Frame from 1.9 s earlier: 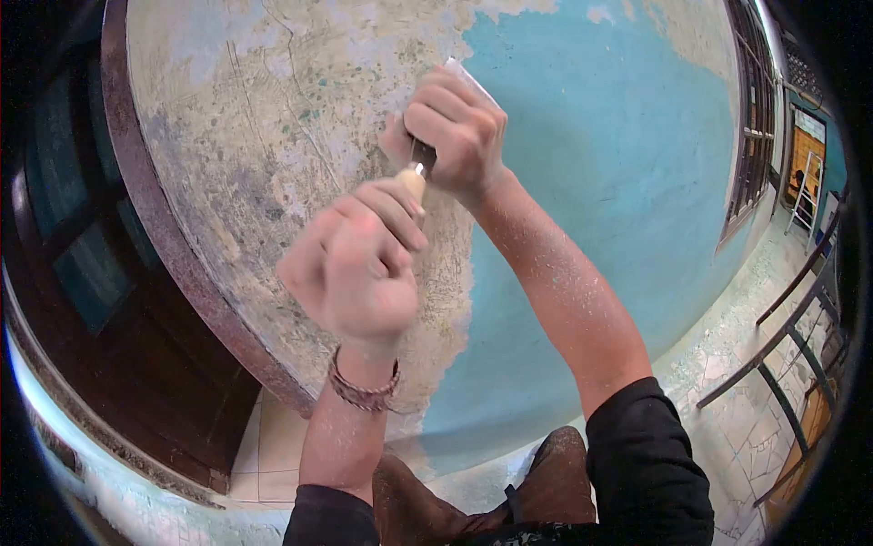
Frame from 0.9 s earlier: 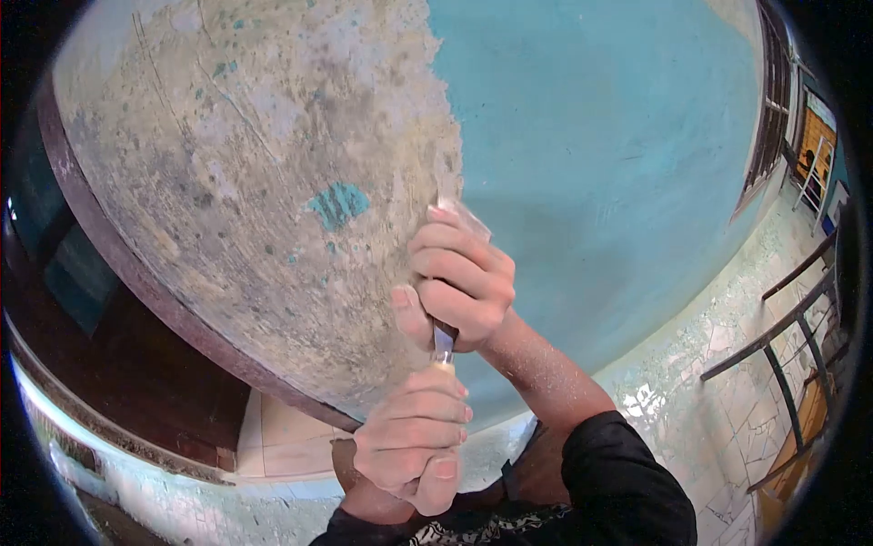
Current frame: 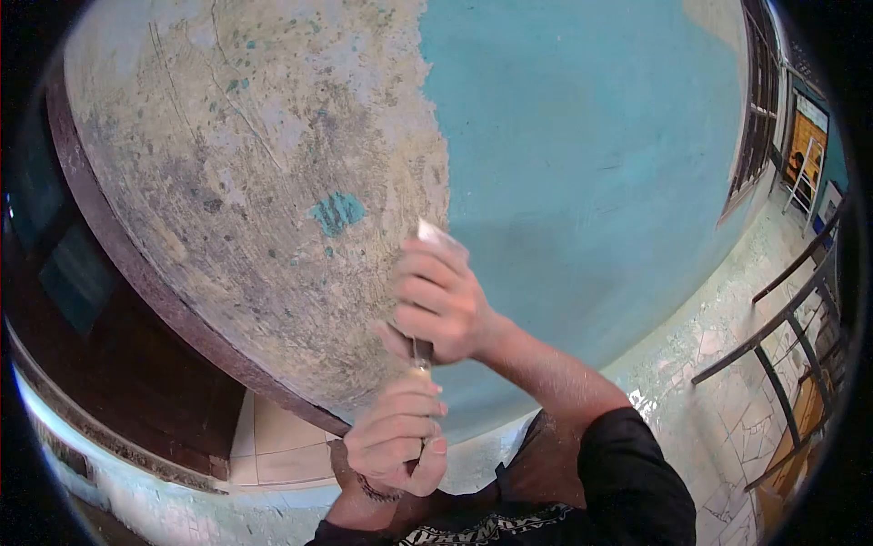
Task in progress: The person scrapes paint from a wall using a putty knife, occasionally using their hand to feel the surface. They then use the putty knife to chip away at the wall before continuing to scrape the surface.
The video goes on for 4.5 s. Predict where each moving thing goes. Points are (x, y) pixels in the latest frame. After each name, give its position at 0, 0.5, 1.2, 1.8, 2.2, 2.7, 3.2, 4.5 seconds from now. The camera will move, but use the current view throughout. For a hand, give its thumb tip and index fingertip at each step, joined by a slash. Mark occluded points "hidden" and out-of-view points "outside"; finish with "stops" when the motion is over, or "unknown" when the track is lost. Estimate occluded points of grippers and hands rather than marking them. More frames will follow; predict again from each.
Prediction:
putty knife with wooden handle: (423, 347) (419, 258) (434, 258) (427, 275) (440, 260) (429, 257) (414, 259) (415, 222)
left hand: (441, 434)/(422, 446) (436, 391)/(417, 389) (447, 395)/(427, 389) (441, 424)/(420, 414) (462, 405)/(436, 399) (447, 408)/(422, 407) (433, 412)/(412, 414) (454, 378)/(416, 386)
right hand: (383, 315)/(414, 313) (377, 199)/(411, 215) (395, 191)/(427, 210) (399, 199)/(430, 217) (399, 203)/(431, 221) (395, 194)/(429, 212) (383, 192)/(423, 211) (373, 157)/(413, 177)

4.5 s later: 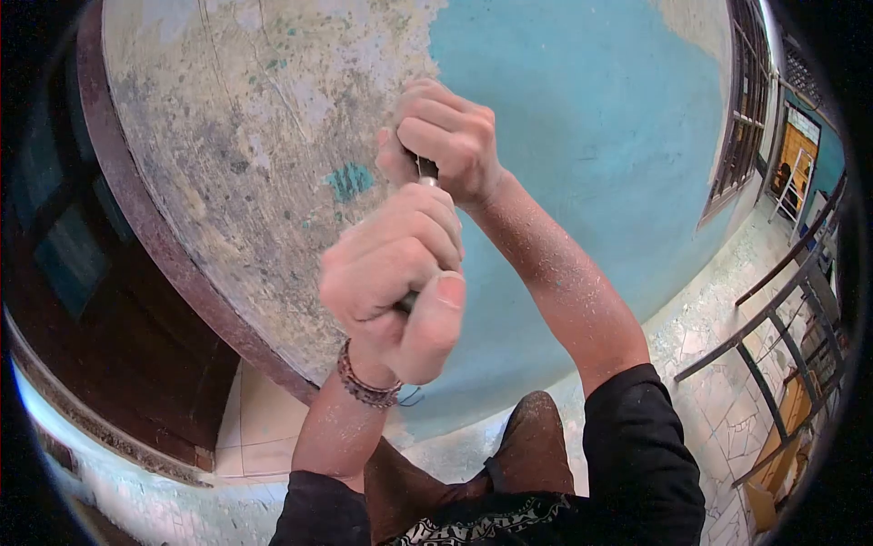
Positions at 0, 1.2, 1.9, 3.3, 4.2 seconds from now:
putty knife with wooden handle: (427, 169) (413, 118) (411, 134) (473, 375) (468, 303)
left hand: (459, 270)/(427, 288) (401, 183)/(380, 219) (444, 251)/(401, 272) (463, 365)/(462, 370) (466, 272)/(470, 313)
right hand: (391, 128)/(422, 144) (392, 85)/(425, 99) (385, 96)/(419, 107) (472, 373)/(460, 377) (468, 301)/(455, 308)

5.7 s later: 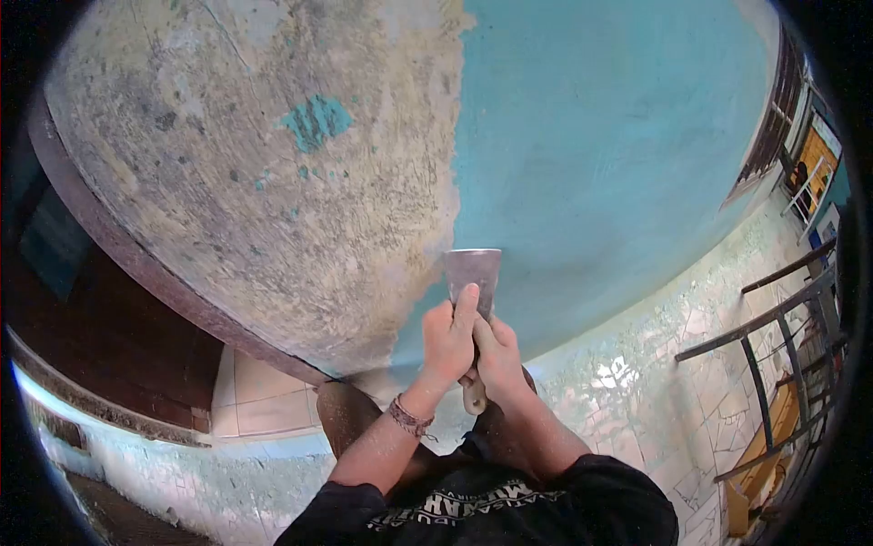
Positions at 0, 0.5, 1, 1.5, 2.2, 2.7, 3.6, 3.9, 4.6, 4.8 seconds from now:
putty knife with wooden handle: (473, 322) (484, 291) (483, 313) (486, 308) (488, 298) (494, 297) (493, 262) (494, 285) (508, 295) (499, 304)
left hand: (471, 279)/(471, 312) (486, 244)/(480, 291) (487, 273)/(486, 315) (487, 263)/(483, 302) (493, 258)/(488, 300) (499, 260)/(495, 302) (497, 219)/(502, 259) (491, 231)/(491, 282) (508, 232)/(505, 279) (498, 240)/(500, 285)
right hand: (471, 304)/(456, 315) (485, 279)/(471, 297) (483, 302)/(472, 319) (488, 295)/(473, 311) (488, 291)/(477, 308) (498, 289)/(484, 302) (496, 256)/(479, 274) (498, 271)/(478, 288) (512, 272)/(497, 292) (500, 277)/(489, 302)

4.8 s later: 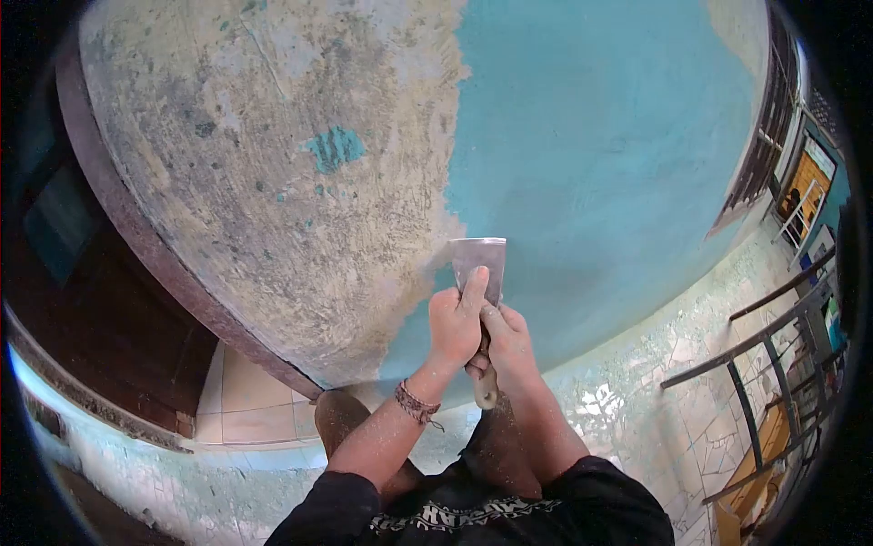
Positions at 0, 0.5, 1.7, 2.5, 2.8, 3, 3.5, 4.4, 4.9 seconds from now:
putty knife with wooden handle: (482, 317) (481, 279) (463, 307) (473, 290) (476, 286) (474, 296) (476, 252) (490, 203) (497, 163)
left hand: (482, 260)/(483, 301) (475, 241)/(481, 296) (469, 329)/(474, 354) (482, 314)/(491, 346) (486, 310)/(492, 344) (481, 313)/(487, 343) (487, 274)/(492, 313) (499, 225)/(509, 276) (511, 188)/(523, 238)
right hand: (483, 293)/(473, 315) (484, 262)/(472, 285) (468, 233)/(453, 256) (472, 208)/(459, 232) (472, 198)/(460, 226) (473, 209)/(460, 236) (479, 152)/(462, 182) (493, 96)/(472, 129) (498, 53)/(476, 89)

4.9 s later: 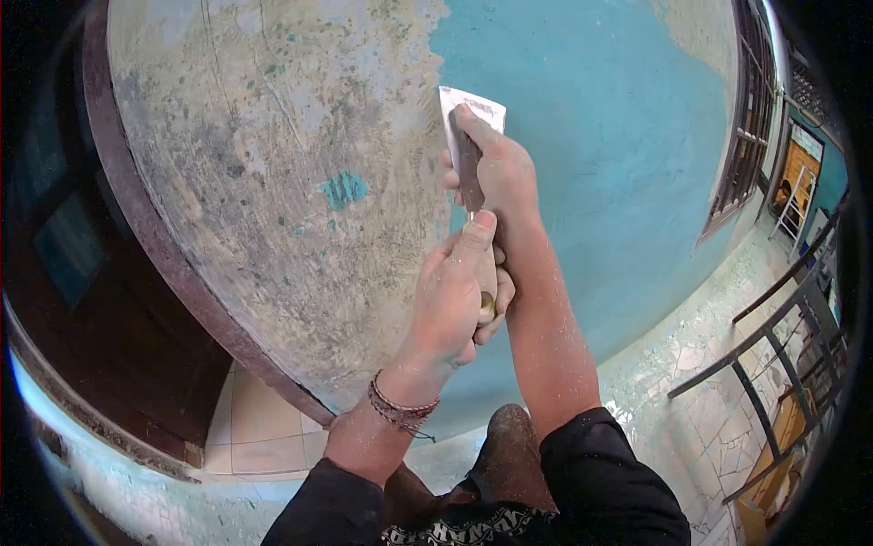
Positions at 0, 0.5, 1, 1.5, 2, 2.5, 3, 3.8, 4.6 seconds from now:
putty knife with wooden handle: (472, 195) (471, 179) (473, 165) (467, 174) (463, 121) (476, 156) (482, 103) (501, 62) (487, 86)
left hand: (481, 214)/(497, 253) (481, 193)/(500, 242) (477, 175)/(500, 223) (477, 188)/(501, 233) (466, 130)/(490, 182) (487, 165)/(506, 211) (494, 109)/(515, 141) (503, 64)/(524, 99) (495, 88)/(521, 118)
right hand: (468, 106)/(454, 136) (464, 88)/(450, 118) (464, 79)/(449, 103) (456, 81)/(446, 104) (452, 42)/(439, 63) (463, 71)/(449, 88) (467, 24)/(458, 43) outside/(469, 13) (468, 20)/(458, 31)

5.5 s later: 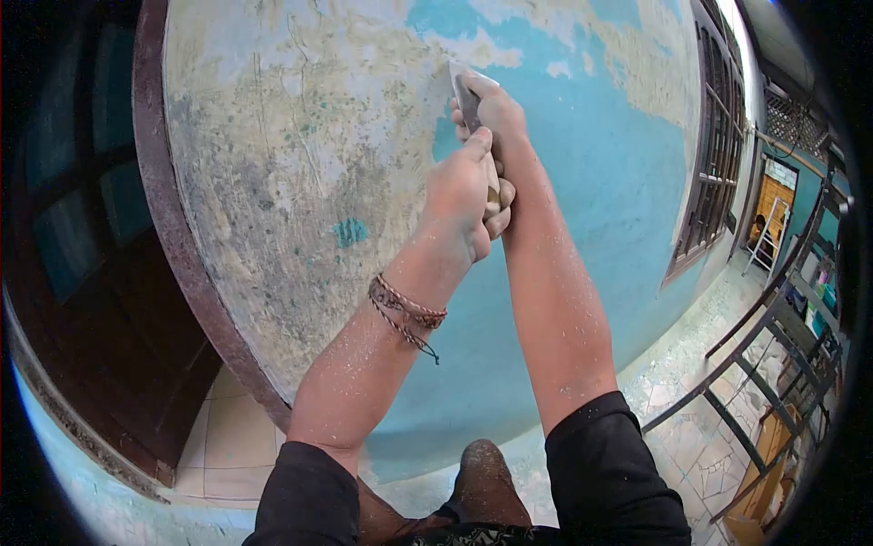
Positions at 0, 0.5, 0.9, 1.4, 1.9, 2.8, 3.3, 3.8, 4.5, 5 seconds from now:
putty knife with wooden handle: (476, 130) (458, 226) (441, 447) (432, 459) (454, 407) (494, 464) (495, 418) (494, 366) (473, 318) (463, 307)
left hand: (474, 133)/(490, 154) (462, 239)/(478, 268) (437, 448)/(447, 466) (436, 456)/(445, 475) (434, 446)/(427, 449) (362, 448)/(368, 457) (360, 457)/(364, 464) (403, 441)/(400, 444) (457, 335)/(437, 323) (475, 346)/(434, 325)
right hand: (466, 72)/(458, 83) (449, 162)/(449, 187) (436, 407)/(431, 417) (436, 467)/(422, 445) (446, 409)/(446, 404) (489, 462)/(491, 460) (487, 415)/(486, 414) (484, 364)/(489, 358) (461, 314)/(477, 303) (490, 284)/(459, 279)

